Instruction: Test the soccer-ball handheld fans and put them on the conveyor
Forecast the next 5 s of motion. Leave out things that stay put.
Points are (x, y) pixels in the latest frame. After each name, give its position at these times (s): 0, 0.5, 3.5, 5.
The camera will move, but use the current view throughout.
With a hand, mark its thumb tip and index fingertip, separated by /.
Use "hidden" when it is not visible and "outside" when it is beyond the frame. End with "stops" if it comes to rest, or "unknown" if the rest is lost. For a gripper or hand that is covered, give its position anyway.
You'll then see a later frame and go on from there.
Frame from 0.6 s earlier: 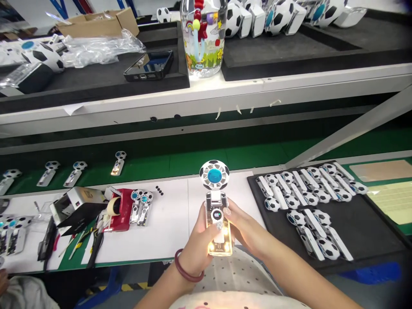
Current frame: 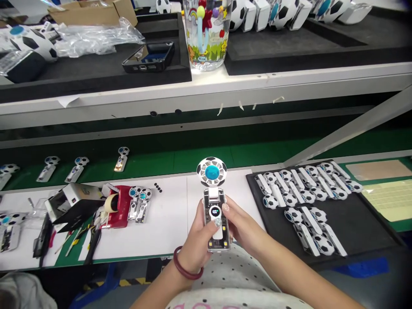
soccer-ball handheld fan: (214, 204) (218, 211) (46, 247) hidden
left hand: (221, 217)/(215, 200) (222, 230)/(221, 206) (53, 250)/(53, 251) unknown

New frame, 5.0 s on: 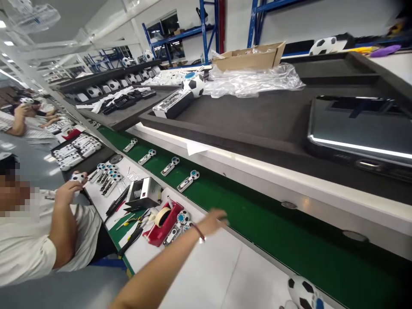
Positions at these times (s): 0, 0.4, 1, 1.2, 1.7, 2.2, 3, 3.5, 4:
soccer-ball handheld fan: (189, 180) (199, 195) (234, 244) (239, 275) outside outside outside outside outside

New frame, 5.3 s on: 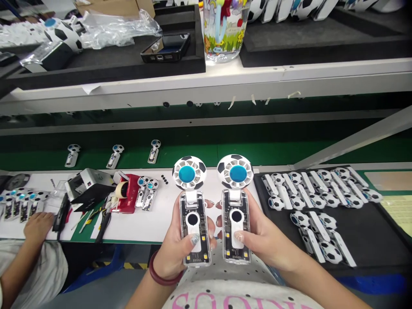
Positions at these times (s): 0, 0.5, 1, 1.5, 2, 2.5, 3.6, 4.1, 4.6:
soccer-ball handheld fan: (236, 209) (258, 183) (268, 171) (240, 135) (247, 121) stops
soccer-ball handheld fan: (192, 210) (158, 186) (136, 170) (208, 129) (211, 111) stops
soccer-ball handheld fan: (154, 151) (154, 151) (154, 151) (154, 151) (173, 148) (189, 149) (204, 159) (218, 169) (240, 193)
soccer-ball handheld fan: (115, 156) (115, 156) (115, 156) (115, 156) (115, 156) (115, 156) (144, 147) (167, 128) hidden

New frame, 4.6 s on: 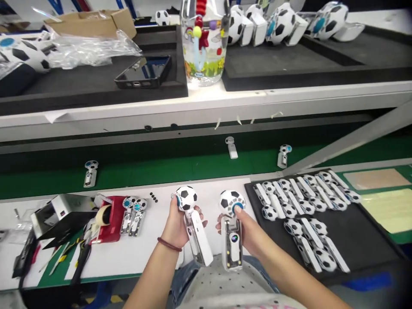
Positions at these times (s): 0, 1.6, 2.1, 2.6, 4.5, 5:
soccer-ball handheld fan: (232, 230) (244, 250) (244, 247) (246, 249) hidden hidden
right hand: (233, 206)/(222, 216) (246, 265)/(246, 209) (245, 264)/(246, 208) (247, 275)/(240, 209) unknown

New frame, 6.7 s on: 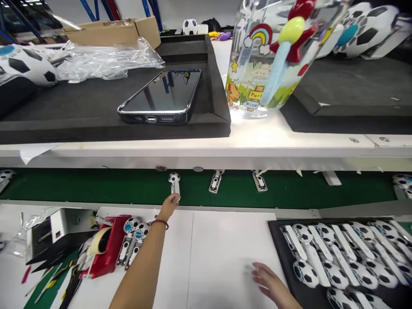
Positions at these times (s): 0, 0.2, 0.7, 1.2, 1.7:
soccer-ball handheld fan: (174, 186) (197, 205) (232, 305) outside hidden
left hand: (183, 198)/(183, 199) (202, 231)/(203, 231) outside outside outside
right hand: (255, 265)/(252, 266) (242, 247)/(236, 237) (237, 282)/(230, 250) outside outside

